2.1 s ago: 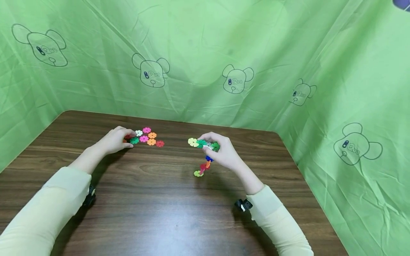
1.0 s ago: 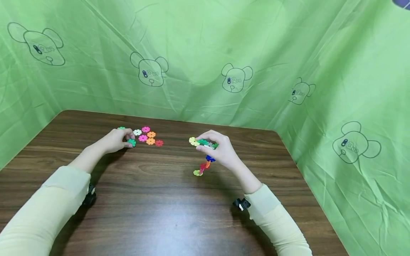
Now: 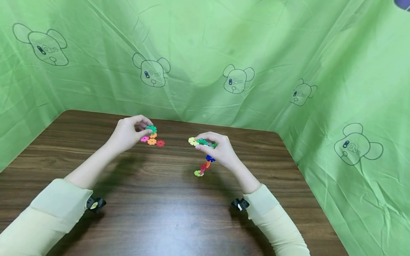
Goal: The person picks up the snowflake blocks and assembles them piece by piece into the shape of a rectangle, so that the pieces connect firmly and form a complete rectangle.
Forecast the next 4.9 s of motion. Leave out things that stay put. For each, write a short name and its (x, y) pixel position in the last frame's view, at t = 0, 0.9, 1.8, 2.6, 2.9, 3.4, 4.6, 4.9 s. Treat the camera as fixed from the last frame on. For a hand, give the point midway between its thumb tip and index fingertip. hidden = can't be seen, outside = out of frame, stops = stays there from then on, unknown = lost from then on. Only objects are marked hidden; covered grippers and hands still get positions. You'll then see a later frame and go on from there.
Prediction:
multicolored snowflake block chain: (210, 159) (209, 159) (209, 160) (209, 160) (209, 161) (197, 162) (188, 165) (187, 166)
dark green snowflake block: (151, 129) (179, 139) (183, 141) (185, 141) (185, 142) (196, 132) (202, 142) (202, 144)
left hand: (150, 129) (177, 138) (181, 141) (182, 143) (182, 142) (156, 127) (119, 141) (119, 142)

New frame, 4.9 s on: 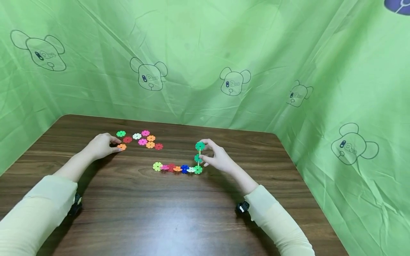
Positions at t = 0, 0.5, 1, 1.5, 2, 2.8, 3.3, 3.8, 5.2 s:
dark green snowflake block: (200, 146) (201, 147) (201, 150) (200, 150) (201, 151) (200, 152) (199, 153) (199, 152) (196, 155)
orange snowflake block: (122, 147) (120, 147) (127, 142) (147, 143) (167, 145) (185, 151) (190, 153) stops
left hand: (118, 146) (116, 146) (124, 139) (142, 139) (163, 142) (184, 150) (188, 151) (187, 149) (187, 153)

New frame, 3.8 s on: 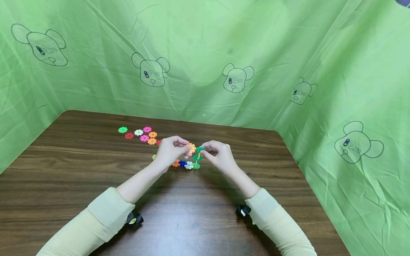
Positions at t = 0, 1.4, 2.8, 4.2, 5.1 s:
left hand: (189, 146) (189, 150) (165, 137) (159, 143) (160, 139)

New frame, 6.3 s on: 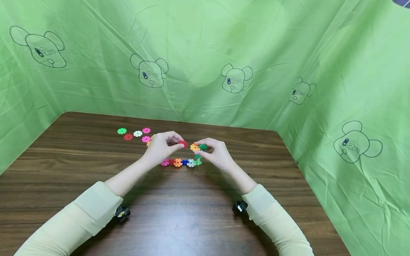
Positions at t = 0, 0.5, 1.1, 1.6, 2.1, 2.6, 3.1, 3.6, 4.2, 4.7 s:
red snowflake block: (183, 144) (186, 145) (189, 146) stops
left hand: (182, 145) (185, 146) (187, 148) (187, 147) (177, 139) (159, 134) (151, 140) (149, 143) (149, 147) (147, 143)

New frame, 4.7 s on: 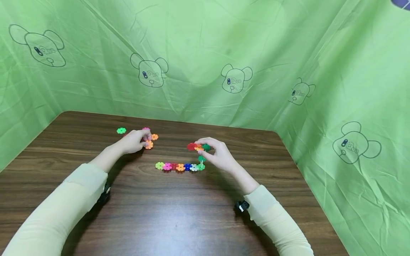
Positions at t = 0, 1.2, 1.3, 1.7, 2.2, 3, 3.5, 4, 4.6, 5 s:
orange snowflake block: (149, 144) (168, 144) (170, 144) (178, 145) (181, 148) (183, 149) (186, 151) (188, 150) stops
left hand: (147, 143) (167, 142) (168, 142) (175, 143) (178, 146) (180, 147) (182, 149) (185, 148) (170, 134) (156, 131)

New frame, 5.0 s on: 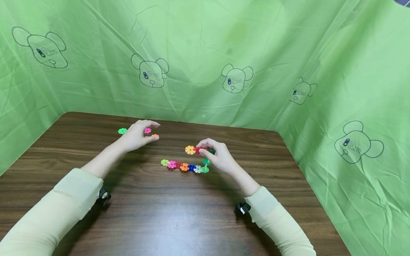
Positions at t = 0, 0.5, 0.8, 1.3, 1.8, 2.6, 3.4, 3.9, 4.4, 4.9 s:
pink snowflake block: (146, 139) (146, 139) (146, 139) (145, 142) (144, 144) (153, 138) (172, 143) (180, 147) (183, 149) (185, 150)
left hand: (157, 132) (145, 137) (144, 139) (142, 144) (142, 144) (151, 137) (169, 144) (178, 148) (182, 149) (183, 151)

